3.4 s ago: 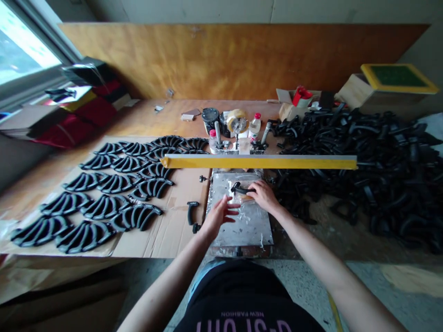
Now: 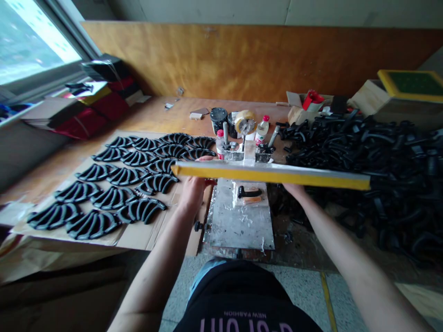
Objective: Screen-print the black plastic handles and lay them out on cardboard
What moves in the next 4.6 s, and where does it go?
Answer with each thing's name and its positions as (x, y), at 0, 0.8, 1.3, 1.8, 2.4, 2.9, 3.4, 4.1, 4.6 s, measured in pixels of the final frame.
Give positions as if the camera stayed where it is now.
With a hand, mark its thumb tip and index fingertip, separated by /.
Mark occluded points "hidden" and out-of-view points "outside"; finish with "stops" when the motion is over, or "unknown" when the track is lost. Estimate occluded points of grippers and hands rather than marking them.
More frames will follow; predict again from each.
hinged printing screen with yellow-taped frame: (256, 172) (255, 167) (255, 167) (252, 202) (245, 209) (247, 211) (254, 181) (256, 169) (256, 169)
small wooden squeegee: (249, 151) (249, 151) (249, 151) (249, 151) (246, 193) (248, 188) (251, 152) stops
black plastic handle: (249, 193) (174, 218) (181, 215) stops
black plastic handle: hidden (285, 202) (252, 193) hidden hidden hidden hidden (178, 218) (175, 219)
right hand: (276, 174)/(274, 170) (300, 208)/(288, 204) (253, 197)/(251, 195) (275, 181)/(268, 184) (250, 193)/(247, 196) (246, 191)/(242, 188) (278, 172)/(276, 169) (280, 206)/(272, 202) (290, 204)/(290, 201)

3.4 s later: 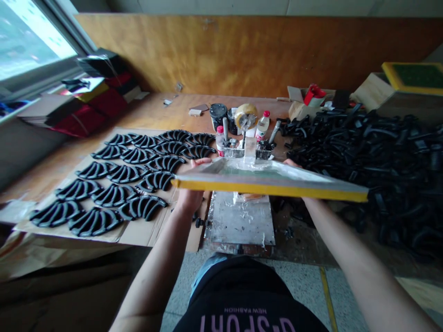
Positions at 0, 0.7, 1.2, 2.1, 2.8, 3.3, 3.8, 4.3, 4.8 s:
hinged printing screen with yellow-taped frame: (255, 177) (257, 165) (257, 165) (252, 199) (246, 205) (247, 207) (257, 178) (270, 153) (270, 153)
small wooden squeegee: (250, 149) (250, 149) (250, 149) (250, 149) (245, 191) (244, 180) (248, 146) (248, 146) hidden
black plastic handle: hidden hidden (294, 203) hidden hidden hidden hidden (247, 189) (202, 211)
right hand: (278, 168)/(276, 165) (280, 202)/(272, 199) (291, 201)/(290, 198) unknown

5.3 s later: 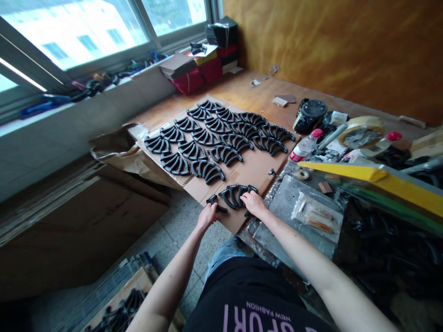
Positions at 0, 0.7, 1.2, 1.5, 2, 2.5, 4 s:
left hand: (215, 204)/(217, 210) (220, 205)/(221, 211) (228, 201)/(225, 197) (228, 199)/(224, 196) (229, 198)/(227, 195) (222, 205)/(221, 200) (235, 206)/(234, 199)
right hand: (242, 198)/(243, 200) (238, 198)/(241, 195) (237, 198)/(239, 197) (237, 198)/(240, 195) (238, 200)/(240, 195) (225, 205)/(226, 198) unknown

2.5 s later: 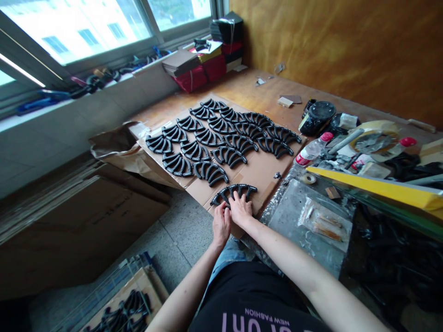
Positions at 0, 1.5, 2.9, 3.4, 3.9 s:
hinged printing screen with yellow-taped frame: (381, 194) (381, 194) (367, 196) (305, 236) (306, 235)
small wooden squeegee: (374, 179) (374, 179) (374, 179) (374, 179) (351, 233)
black plastic handle: (249, 193) hidden hidden (296, 176) (296, 176)
black plastic handle: (242, 191) hidden hidden (289, 172) (289, 172)
black plastic handle: (235, 191) hidden hidden (284, 169) (284, 169)
black plastic handle: (226, 196) hidden hidden (278, 167) (278, 167)
black plastic handle: (217, 201) hidden hidden (273, 166) (273, 166)
left hand: (226, 210)/(225, 203) (240, 210)/(238, 202) (337, 175)/(335, 176) (290, 222)/(282, 205) (288, 220)/(280, 207)

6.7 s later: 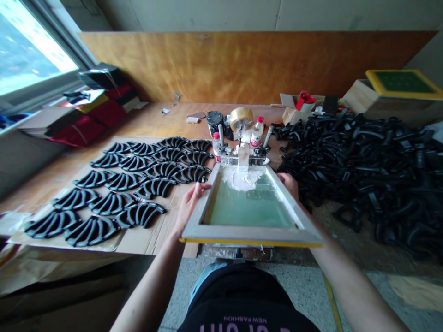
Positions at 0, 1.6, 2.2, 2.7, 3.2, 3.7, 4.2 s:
hinged printing screen with yellow-taped frame: (247, 202) (250, 177) (252, 166) (252, 166) (252, 166) (252, 168) (245, 208)
black plastic handle: hidden hidden (200, 209) (188, 220) (185, 216) stops
black plastic handle: hidden hidden hidden (287, 186) (237, 186) (246, 192) hidden
left hand: (202, 185)/(210, 188) (197, 166)/(206, 165) (207, 210)/(211, 219) (188, 220)/(185, 233) (207, 186)/(208, 194) (195, 164)/(207, 165) (205, 193)/(211, 195)

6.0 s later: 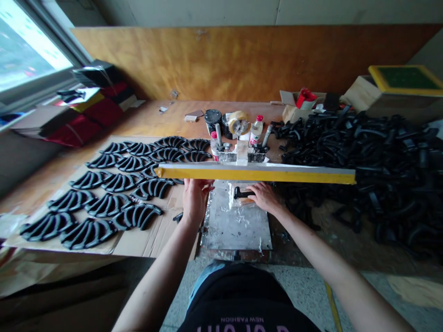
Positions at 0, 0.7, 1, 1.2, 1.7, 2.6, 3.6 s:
hinged printing screen with yellow-taped frame: (249, 172) (248, 168) (248, 168) (248, 168) (243, 212) (240, 214) (249, 169)
small wooden squeegee: (242, 152) (242, 152) (242, 152) (242, 152) (242, 152) (236, 197) (242, 152)
black plastic handle: (244, 194) (174, 232) (180, 235) (169, 231) stops
black plastic handle: hidden (285, 187) (258, 189) (243, 193) hidden hidden (241, 192)
left hand: (194, 173)/(205, 171) (177, 233)/(177, 246) (184, 207)/(185, 215) (188, 176)/(195, 177) (200, 201)/(207, 199) (210, 215)/(209, 207) (217, 192)/(224, 194)
right hand: (249, 198)/(247, 192) (284, 193)/(284, 184) (261, 193)/(259, 188) (246, 198)/(241, 194) (273, 177)/(272, 174) (246, 196)/(240, 197) (246, 199)/(244, 197)

